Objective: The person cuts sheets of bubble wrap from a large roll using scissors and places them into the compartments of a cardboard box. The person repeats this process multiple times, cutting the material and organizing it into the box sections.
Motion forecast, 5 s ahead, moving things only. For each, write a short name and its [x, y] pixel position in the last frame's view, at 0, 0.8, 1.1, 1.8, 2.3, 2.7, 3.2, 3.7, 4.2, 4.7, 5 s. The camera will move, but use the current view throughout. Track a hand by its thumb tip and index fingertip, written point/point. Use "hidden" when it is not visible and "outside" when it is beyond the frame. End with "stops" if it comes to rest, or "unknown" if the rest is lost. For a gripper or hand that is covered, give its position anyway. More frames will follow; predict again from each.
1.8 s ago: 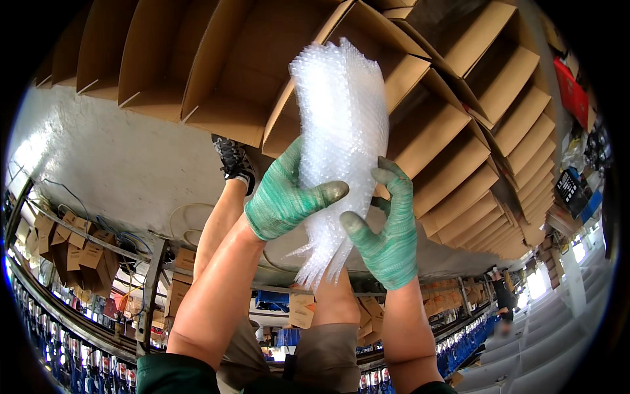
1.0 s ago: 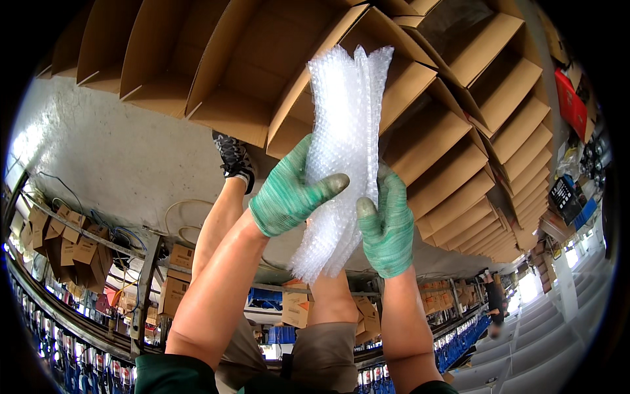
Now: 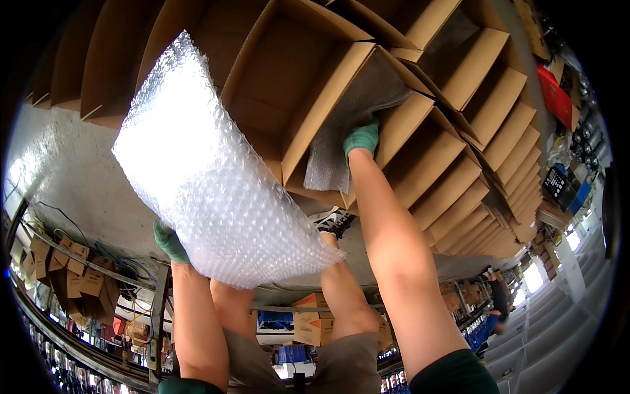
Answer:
stack of bubble wrap sheets: [212, 177] [261, 160] [317, 161] [328, 191] [228, 134] [237, 130] [241, 100] [247, 79] [234, 91] [210, 82] [222, 90]
bubble wrap sheet: [352, 123] hidden hidden [421, 133] hidden hidden hidden hidden hidden hidden hidden
bubble wrap sheet: hidden hidden hidden [418, 216] [252, 119] [246, 118] [425, 139] outside outside outside outside
left hand: [162, 226]/[176, 197] [210, 204]/[217, 172] [308, 217]/[289, 154] [335, 228]/[320, 198] [215, 160]/[240, 126] [256, 175]/[244, 122] [202, 121]/[202, 85] [194, 133]/[204, 88] [183, 157]/[197, 115] [194, 107]/[200, 85] [209, 111]/[235, 92]
right hand: [344, 121]/[355, 112] [337, 134]/[342, 126] [324, 277]/[396, 190] [364, 255]/[380, 207] [232, 221]/[281, 146] [255, 203]/[281, 142] [462, 194]/[441, 191] outside outside/[377, 2] outside [197, 187]/[251, 91]

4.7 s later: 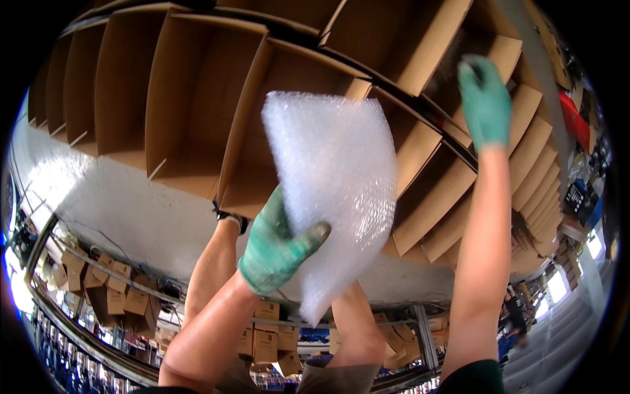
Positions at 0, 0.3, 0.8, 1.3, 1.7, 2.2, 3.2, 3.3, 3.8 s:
stack of bubble wrap sheets: [333, 192] [351, 212] [350, 230] [346, 232] [324, 186] [291, 171] [315, 232] [321, 234] [329, 238]
bubble wrap sheet: hidden hidden [391, 196] [390, 207] [462, 224] [425, 26] [376, 33] stops
bubble wrap sheet: hidden hidden hidden hidden hidden hidden [359, 204] [368, 208] [381, 209]
left hand: [332, 228]/[313, 181] [359, 249]/[351, 200] [356, 259]/[356, 211] [359, 252]/[358, 218] [284, 196]/[290, 164] [263, 210]/[271, 173] [336, 259]/[342, 219] [343, 258]/[347, 221] [343, 249]/[352, 226]
right hand: [457, 72]/[461, 68] [330, 283]/[376, 218] [369, 268]/[386, 218] [379, 270]/[382, 230] [493, 264]/[489, 252] outside [322, 295]/[363, 218] [336, 293]/[363, 222] [335, 293]/[361, 225]

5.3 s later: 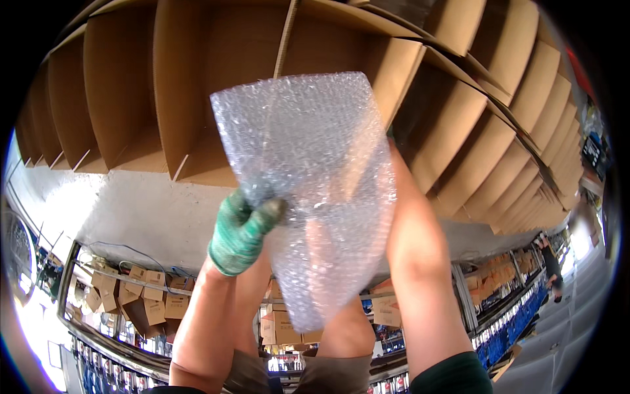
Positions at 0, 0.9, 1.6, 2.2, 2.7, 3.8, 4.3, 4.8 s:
stack of bubble wrap sheets: [310, 187] [343, 195] [330, 92] [350, 75] hidden hidden hidden hidden
left hand: [274, 207]/[279, 195] [349, 239]/[347, 192] [325, 206]/[318, 167] [303, 190]/[301, 161] [203, 357]/[198, 345] [103, 326]/[101, 319] [46, 274]/[47, 267] unknown
right hand: [384, 115]/[396, 103] [350, 258]/[357, 199] [336, 105]/[344, 89] [311, 135]/[306, 107] [455, 276]/[460, 259] [39, 259]/[41, 245] unknown

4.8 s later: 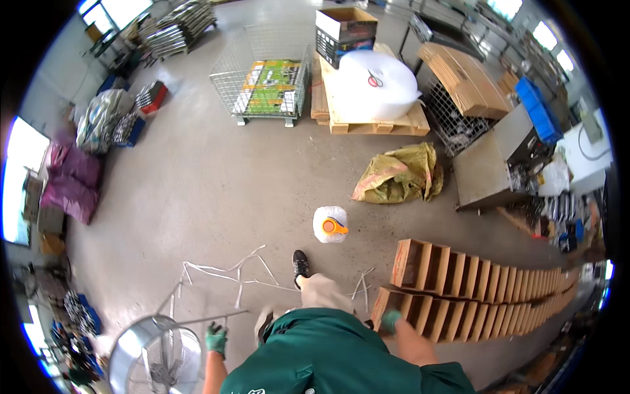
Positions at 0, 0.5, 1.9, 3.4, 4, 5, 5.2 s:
red-handled scissors: [374, 80] [374, 80] [380, 81] [334, 110] [333, 111] [372, 113] [371, 111]
long folded bubble wrap strip: hidden hidden [376, 112] [354, 130] [359, 130] [361, 127] [360, 124]
left hand: [226, 329]/[215, 320] [218, 225]/[208, 214] [348, 114]/[351, 108] [345, 101]/[353, 103] [350, 118]/[357, 123] [355, 123]/[359, 124] [361, 120]/[362, 116]
right hand: [380, 313]/[379, 312] [365, 213]/[367, 209] [379, 91]/[383, 87] [333, 121]/[331, 119] [331, 120]/[331, 121] [367, 122]/[370, 127] [368, 123]/[369, 126]

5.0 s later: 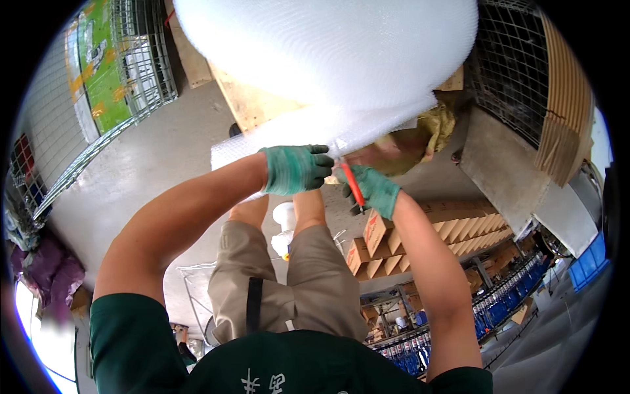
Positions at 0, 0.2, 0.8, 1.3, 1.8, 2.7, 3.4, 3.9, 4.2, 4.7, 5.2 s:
red-handled scissors: [350, 180] [350, 177] [355, 176] [364, 176] [367, 174] [361, 173] [358, 182] [345, 166] [348, 188] [335, 156] [334, 172]
long folded bubble wrap strip: [320, 133] [317, 140] [322, 145] [322, 145] [323, 146] [324, 146] [323, 146] [317, 151] [318, 153] [316, 157] [319, 160]
left hand: [305, 181]/[317, 180] [320, 180]/[323, 169] [334, 168]/[327, 141] [339, 167]/[331, 145] [331, 159]/[331, 147] [337, 166]/[332, 155] [332, 168]/[327, 150] [326, 168]/[324, 153] [326, 173]/[322, 155] [320, 175]/[316, 158] [322, 179]/[317, 162]
right hand: [335, 176]/[343, 186] [338, 200]/[341, 185] [340, 173]/[345, 183] [351, 179]/[353, 183] [351, 176]/[356, 180] [344, 173]/[348, 183] [346, 187]/[348, 195] [322, 160]/[338, 175] [328, 183]/[337, 197] [323, 154]/[331, 170] [322, 170]/[333, 187]

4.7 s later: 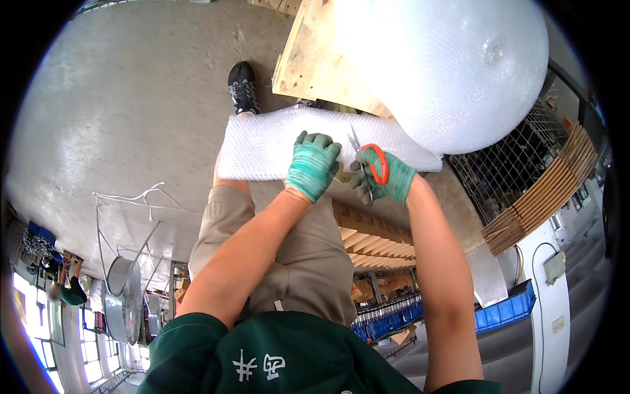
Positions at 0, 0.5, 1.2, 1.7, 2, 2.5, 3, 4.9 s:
red-handled scissors: [368, 161] [361, 173] [353, 161] [352, 161] [355, 166] [350, 157] [349, 151] [338, 134]
long folded bubble wrap strip: [328, 143] [327, 147] [325, 146] [318, 143] [315, 143] [312, 140] [308, 137] [304, 124]
left hand: [333, 165]/[340, 149] [330, 168]/[336, 152] [331, 174]/[337, 159] [329, 171]/[336, 158] [328, 171]/[336, 156] [328, 168]/[335, 151] [326, 168]/[334, 151] [310, 152]/[318, 132]
right hand: [360, 154]/[355, 168] [354, 167]/[349, 185] [341, 153]/[339, 171] [337, 145]/[336, 167] [342, 148]/[342, 171] [339, 137]/[330, 157] [336, 132]/[329, 151] [331, 111]/[321, 139]

